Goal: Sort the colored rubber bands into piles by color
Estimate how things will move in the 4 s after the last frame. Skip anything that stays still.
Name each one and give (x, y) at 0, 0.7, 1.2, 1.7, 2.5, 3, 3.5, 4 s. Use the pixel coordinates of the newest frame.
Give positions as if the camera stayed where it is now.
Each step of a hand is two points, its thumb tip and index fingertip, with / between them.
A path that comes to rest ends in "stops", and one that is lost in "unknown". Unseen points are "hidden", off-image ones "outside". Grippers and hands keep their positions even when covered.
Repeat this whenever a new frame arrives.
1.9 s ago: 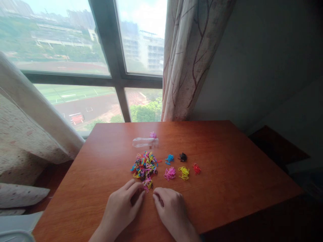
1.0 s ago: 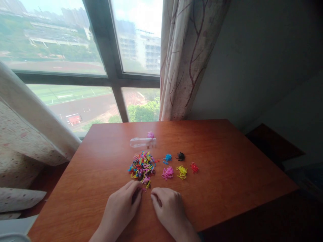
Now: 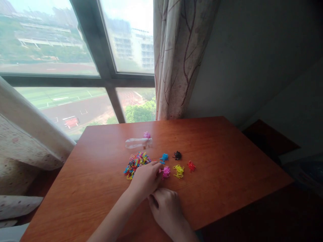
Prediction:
black rubber band: hidden hidden hidden hidden (160, 177) (162, 175) (175, 157) hidden
left hand: (159, 171)/(162, 173) (131, 191)/(136, 189) (132, 192)/(136, 191) (133, 192)/(136, 192) (134, 192)/(136, 192) (134, 192)/(137, 192) (134, 192)/(137, 192) (139, 193)/(141, 192)
right hand: (153, 197)/(151, 202) (160, 182)/(157, 183) (169, 171)/(167, 176) (177, 159)/(176, 161) (164, 181)/(161, 185) (166, 177)/(164, 181) (178, 160)/(177, 162) (160, 188)/(157, 193)

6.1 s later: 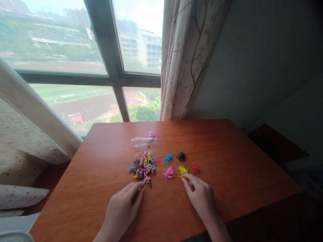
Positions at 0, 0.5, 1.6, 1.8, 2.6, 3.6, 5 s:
black rubber band: (150, 185) (150, 183) (182, 157) (183, 156) hidden hidden hidden
red rubber band: (158, 160) (158, 160) (158, 160) (158, 160) (158, 160) (157, 165) (195, 171)
left hand: (141, 191)/(144, 189) (148, 187)/(149, 187) (179, 159)/(179, 159) (181, 157)/(181, 155) (137, 183)/(140, 183) (139, 186)/(142, 184) (140, 188)/(144, 187)
right hand: (186, 179)/(183, 179) (163, 192)/(159, 196) (164, 192)/(159, 196) (164, 193)/(160, 196) (163, 187)/(159, 191) (160, 167)/(157, 169) (198, 173)/(196, 174)

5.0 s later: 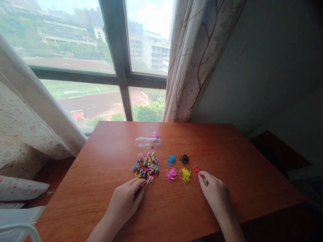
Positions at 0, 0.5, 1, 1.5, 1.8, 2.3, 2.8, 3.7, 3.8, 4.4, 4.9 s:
blue rubber band: (159, 167) (159, 167) (160, 165) (174, 160) (171, 161) hidden hidden hidden hidden hidden hidden
pink rubber band: hidden hidden hidden hidden hidden (150, 179) (152, 178) (150, 179) (150, 179) (169, 173) hidden
left hand: (143, 187)/(147, 186) (144, 187)/(147, 186) (143, 186)/(147, 185) (143, 187)/(147, 186) (143, 187)/(147, 186) (144, 187)/(145, 185) (149, 181)/(152, 177) (148, 184)/(148, 184) (148, 184)/(149, 185) (163, 175)/(166, 178) (156, 173)/(158, 175)
right hand: (201, 175)/(199, 177) (175, 177)/(172, 180) (161, 165)/(161, 167) (179, 160)/(177, 163) (175, 162)/(174, 166) (164, 181)/(162, 186) (158, 187)/(155, 187) (155, 188)/(154, 183) (155, 188)/(153, 184) (158, 200)/(156, 205) (160, 198)/(155, 201)

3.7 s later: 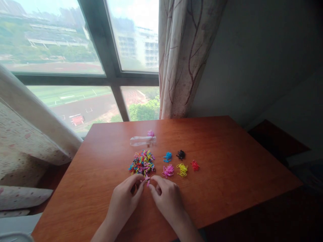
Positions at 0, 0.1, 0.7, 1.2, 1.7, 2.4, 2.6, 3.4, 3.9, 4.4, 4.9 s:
pink rubber band: (147, 177) (147, 178) (165, 170) hidden hidden hidden hidden hidden hidden hidden hidden
pink rubber band: (148, 183) (146, 188) hidden hidden (146, 190) (169, 173) (169, 173) hidden hidden hidden hidden
yellow rubber band: hidden hidden hidden hidden hidden hidden hidden (144, 182) (148, 177) (148, 180) (178, 170)
left hand: (144, 183)/(144, 183) (144, 183)/(145, 183) (160, 173)/(162, 176) (152, 171)/(155, 173) (135, 187)/(138, 186) (136, 188)/(140, 187) (136, 188)/(139, 187) (142, 183)/(145, 181) (145, 178)/(149, 177) (143, 181)/(147, 181) (172, 171)/(176, 172)
right hand: (152, 186)/(151, 182) (152, 186)/(150, 182) (156, 197)/(154, 202) (157, 195)/(153, 199) (152, 188)/(148, 189) (172, 173)/(170, 175) (172, 173)/(169, 173) (158, 191)/(153, 189) (159, 190)/(154, 192) (159, 191)/(154, 193) (161, 192)/(158, 196)

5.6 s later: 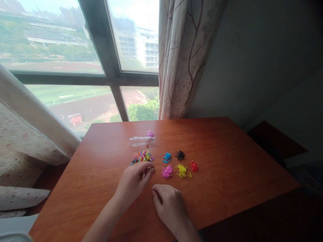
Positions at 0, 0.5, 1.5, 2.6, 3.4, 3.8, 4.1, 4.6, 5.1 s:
yellow rubber band: hidden hidden (142, 182) (143, 181) (144, 182) (142, 181) (155, 179) (183, 174) hidden
left hand: (151, 170)/(155, 171) (134, 190)/(138, 189) stops
right hand: (157, 192)/(152, 194) (190, 178)/(191, 177) (156, 187)/(152, 184) (145, 184)/(143, 182) (148, 187)/(145, 186) (148, 185)/(144, 188) (161, 182)/(158, 184) (187, 177)/(184, 176) (176, 181)/(172, 182)

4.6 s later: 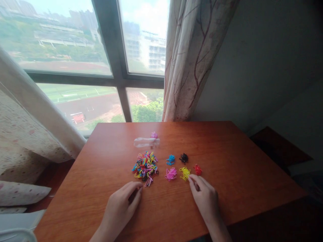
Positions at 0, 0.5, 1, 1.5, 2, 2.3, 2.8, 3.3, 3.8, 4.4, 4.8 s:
pink rubber band: (148, 182) (148, 182) (147, 183) (156, 179) (169, 172) hidden hidden hidden hidden hidden hidden
pink rubber band: (150, 183) (150, 183) (150, 183) hidden hidden hidden (149, 184) (148, 185) (151, 185) (172, 177) (171, 176)
light purple rubber band: (151, 179) (151, 179) (151, 179) hidden hidden hidden (150, 180) (146, 181) stops
left hand: (140, 190)/(143, 189) (140, 190)/(144, 189) (142, 188)/(144, 187) (150, 182)/(152, 184) (165, 172)/(168, 175) (155, 173)/(157, 174) (140, 186)/(144, 185) (142, 188)/(145, 181) (142, 187)/(146, 185) stops
right hand: (191, 179)/(188, 179) (180, 183)/(176, 184) (162, 194)/(157, 197) (162, 195)/(158, 200) (162, 195)/(158, 200) (162, 195)/(157, 198) (153, 189)/(152, 188) (153, 190)/(149, 191) (156, 190)/(152, 192) (175, 180)/(171, 181) (172, 184)/(168, 185)

